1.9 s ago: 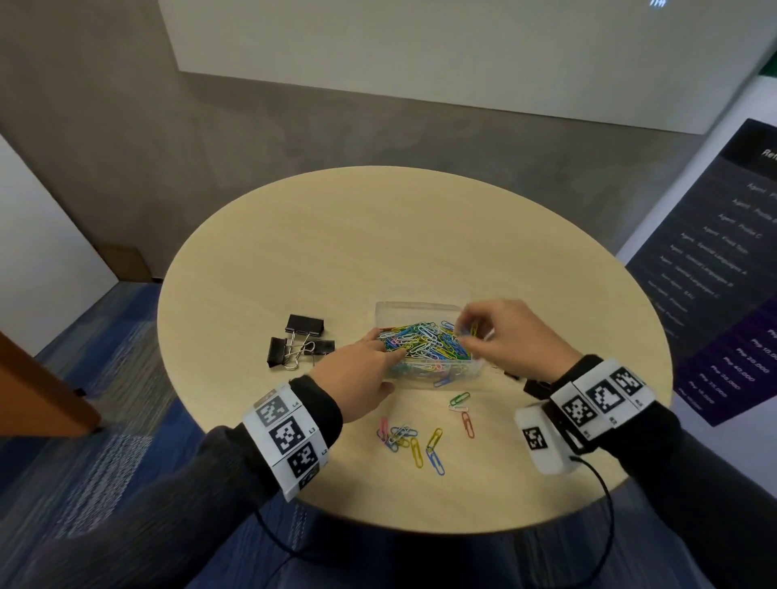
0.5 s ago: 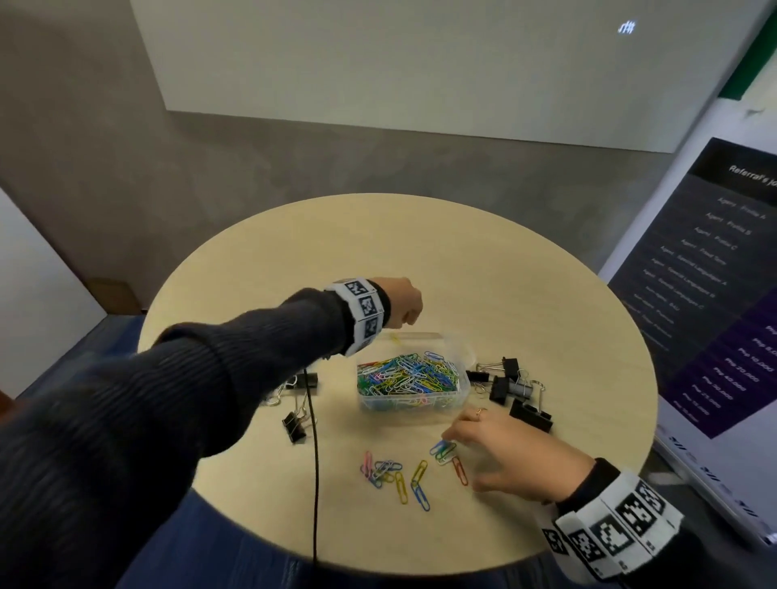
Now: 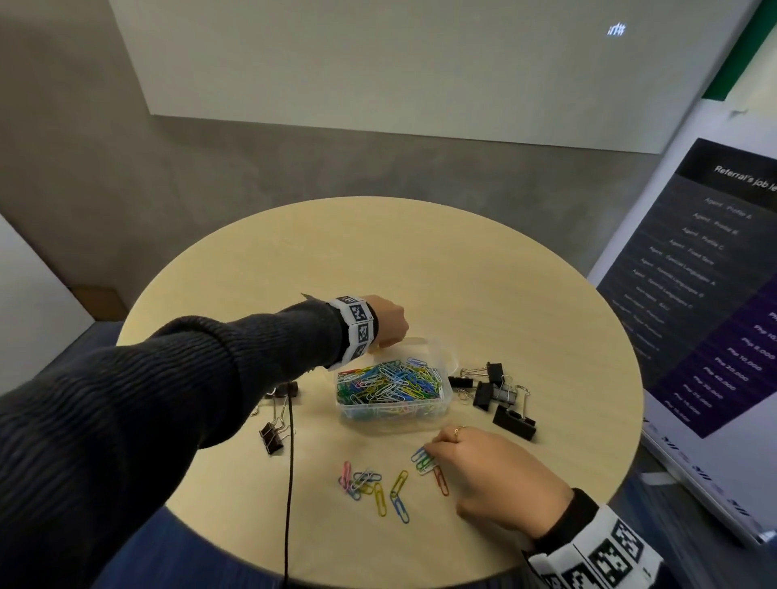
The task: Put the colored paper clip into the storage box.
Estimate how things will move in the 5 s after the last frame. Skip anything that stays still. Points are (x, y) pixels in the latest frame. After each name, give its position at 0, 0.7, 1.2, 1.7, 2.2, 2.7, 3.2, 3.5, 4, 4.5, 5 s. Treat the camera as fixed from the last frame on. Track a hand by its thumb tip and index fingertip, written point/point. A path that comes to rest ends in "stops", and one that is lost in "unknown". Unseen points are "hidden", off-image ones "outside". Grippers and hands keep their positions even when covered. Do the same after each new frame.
green paper clip: (425, 464) (425, 464) (425, 464) (434, 483) hidden hidden hidden hidden hidden hidden hidden
blue paper clip: (420, 455) (421, 456) (425, 460) (440, 472) hidden hidden hidden hidden hidden hidden hidden
yellow paper clip: (399, 482) (399, 482) (399, 482) (399, 482) (399, 482) (400, 483) (384, 450) (373, 427) hidden hidden hidden
bunch of colored paper clips: (352, 481) (352, 481) (352, 481) (352, 481) (352, 481) (362, 483) hidden hidden hidden (308, 450) (322, 459)
white paper clip: hidden hidden hidden hidden hidden hidden (375, 452) (375, 452) (375, 452) (363, 471) hidden
blue paper clip: (368, 477) (368, 477) (368, 477) (368, 477) (368, 477) (368, 477) (368, 477) (368, 477) (368, 477) (372, 469) (377, 461)
left hand: (374, 337)/(375, 342) (397, 352)/(422, 347) (381, 386)/(405, 355) (378, 415)/(395, 383) (356, 485)/(381, 450) (356, 482)/(357, 473) (341, 423)/(359, 429) (353, 421)/(346, 442) (309, 408)/(294, 431) (306, 416)/(318, 428) (316, 422)/(350, 431)
right hand: (455, 481)/(414, 435) (450, 477)/(415, 437) (444, 470)/(416, 433) (434, 489)/(435, 472) (430, 410)/(436, 404) (404, 492)/(394, 473) (409, 449)/(399, 454) (375, 430)/(373, 435) (360, 483)/(376, 446) (374, 461)/(368, 462) (355, 400)/(356, 409)

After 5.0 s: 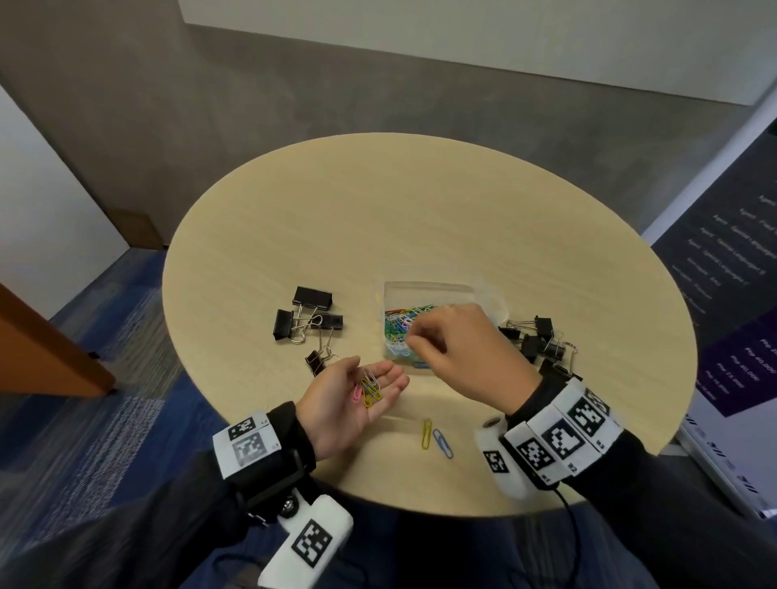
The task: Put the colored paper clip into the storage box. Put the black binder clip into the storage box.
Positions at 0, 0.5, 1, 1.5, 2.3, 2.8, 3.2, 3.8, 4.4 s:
yellow paper clip: (426, 434) (426, 434) (426, 434) (426, 434) (427, 438) (423, 436) (420, 439) (392, 369) hidden
blue paper clip: (443, 443) (443, 443) (443, 443) (438, 436) (439, 434) (440, 433) (425, 427) (400, 359) hidden
bunch of colored paper clips: (367, 390) (367, 389) (367, 388) (366, 388) (368, 386) (368, 385) (368, 386) (372, 386) (417, 293)
blue paper clip: (422, 397) (425, 391) (393, 357) hidden hidden hidden hidden hidden hidden
left hand: (363, 355)/(397, 366) (365, 357)/(397, 367) (363, 356)/(391, 365) (358, 353)/(380, 366) (363, 351)/(383, 364) (362, 350)/(383, 363) (362, 352)/(383, 365) (367, 352)/(398, 362) (420, 257)/(430, 273)
right hand: (408, 336)/(407, 346) (430, 382)/(440, 386) (397, 357)/(407, 362) (435, 458)/(416, 429) (440, 433)/(448, 419) (443, 433)/(445, 426) (424, 439)/(417, 424) (394, 375)/(400, 363) (479, 361)/(474, 351)

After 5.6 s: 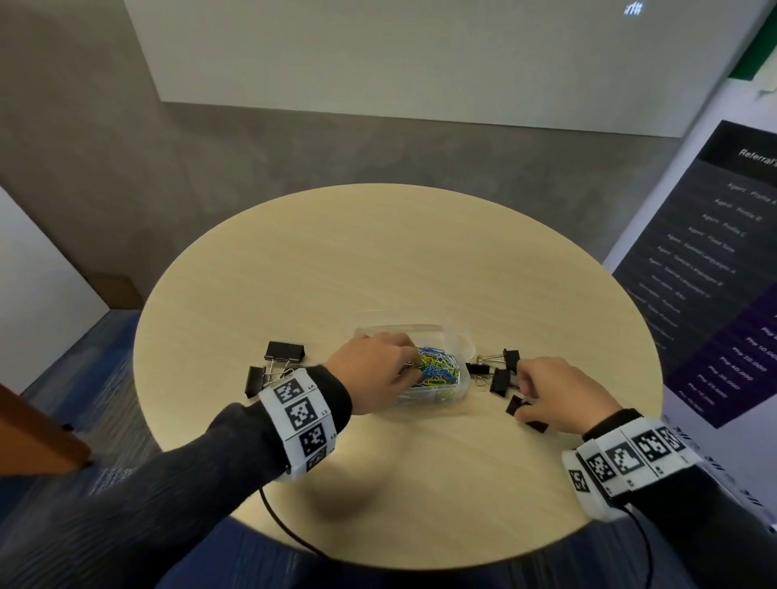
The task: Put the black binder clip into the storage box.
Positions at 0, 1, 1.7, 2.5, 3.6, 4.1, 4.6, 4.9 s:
clear plastic storage box: (416, 363) (416, 390) stops
large black binder clip: (526, 413) (503, 381) (398, 350) (373, 349) stops
small black binder clip: (477, 369) (477, 369) (477, 369) (477, 369) (416, 358) stops
black binder clip: (511, 359) (511, 359) (511, 359) (511, 359) (511, 359) (516, 359) (448, 348) (445, 353)
shiny black binder clip: (302, 375) (302, 375) (302, 375) (308, 376) (300, 377) (311, 321) (409, 333) (407, 343)
left hand: (421, 368)/(422, 359) (412, 412)/(420, 413) (395, 409)/(387, 412) (312, 396)/(324, 375) (302, 377)/(309, 367) (325, 330)/(325, 315) (404, 341)/(422, 329) (395, 341)/(421, 350)
right hand: (519, 413)/(524, 397) (497, 384)/(492, 370) (374, 348)/(395, 344) (481, 380)/(480, 363) (455, 328)/(452, 321) (514, 377)/(506, 353) (443, 361)/(453, 346) (483, 358)/(490, 345)

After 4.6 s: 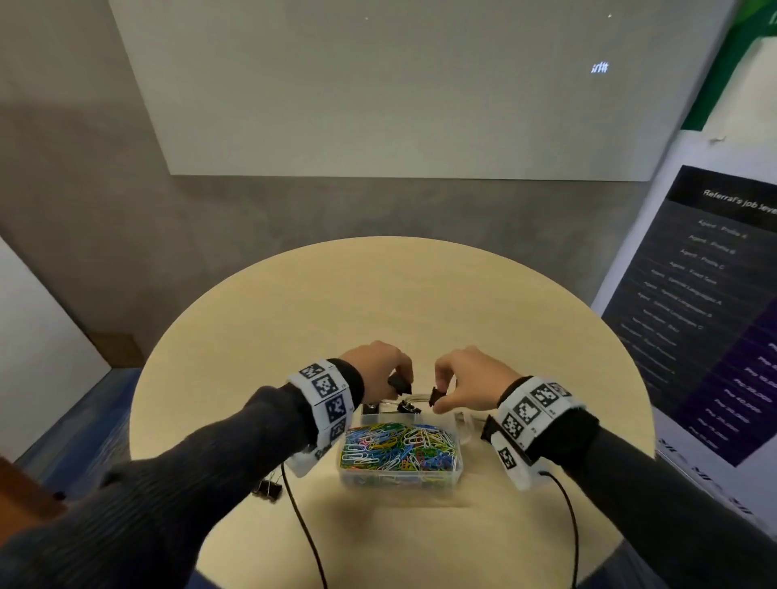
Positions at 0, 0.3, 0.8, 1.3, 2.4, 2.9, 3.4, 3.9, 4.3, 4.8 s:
black binder clip: (489, 429) (489, 429) (496, 396) (430, 401) (439, 407) hidden hidden hidden hidden hidden
small black binder clip: (510, 449) (510, 449) (510, 449) hidden (417, 376) (404, 400) hidden hidden hidden hidden
shiny black binder clip: (398, 383) (396, 393) (395, 397) (385, 396) stops
small black binder clip: (267, 491) (267, 491) (267, 491) (267, 491) hidden (280, 482) (292, 430) (372, 391) (381, 403) hidden
left hand: (393, 392)/(410, 379) (384, 391)/(410, 399) (385, 395)/(383, 398) (377, 407)/(376, 401) (298, 498)/(318, 459) (282, 496)/(303, 470) (305, 434)/(317, 422) (383, 399)/(383, 384) (372, 398)/(392, 391) (281, 409)/(289, 381)
right hand: (431, 410)/(441, 394) (470, 405)/(476, 391) (488, 410)/(493, 391) (432, 416)/(444, 413) (411, 377)/(425, 374) (410, 398)/(403, 397) (432, 400)/(410, 408) (441, 410)/(428, 370) stops

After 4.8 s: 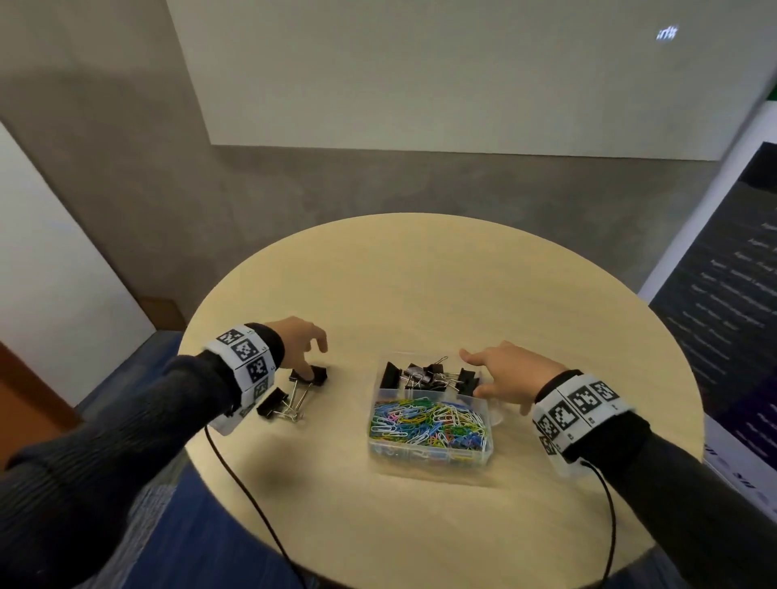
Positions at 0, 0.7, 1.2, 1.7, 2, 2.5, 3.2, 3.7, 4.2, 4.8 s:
large black binder clip: (310, 375) (362, 325) (395, 372) (393, 379) (401, 376) (394, 348) (408, 379) (390, 379) stops
large black binder clip: (272, 402) hidden hidden hidden hidden hidden hidden hidden (278, 401) (308, 366)
left hand: (313, 377)/(322, 351) (378, 310)/(360, 305) (406, 356)/(403, 340) (402, 384)/(413, 371) (406, 388)/(402, 368) (415, 361)/(403, 345) (407, 376)/(413, 365) (397, 376)/(406, 350) (278, 425)/(299, 383) (312, 377)/(316, 361)

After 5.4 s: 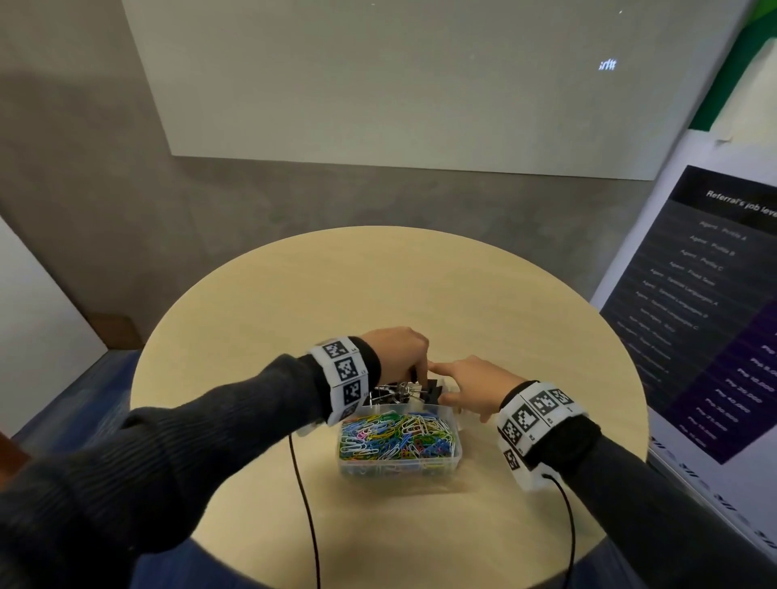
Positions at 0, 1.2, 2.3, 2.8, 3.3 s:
left hand: (411, 374)/(425, 383) (406, 378)/(420, 375) (390, 390)/(391, 390) (364, 393)/(369, 369) (363, 455)/(355, 383)
right hand: (436, 395)/(420, 360) (440, 397)/(426, 352) (429, 408)/(414, 385) (434, 428)/(431, 370) (446, 447)/(450, 384)

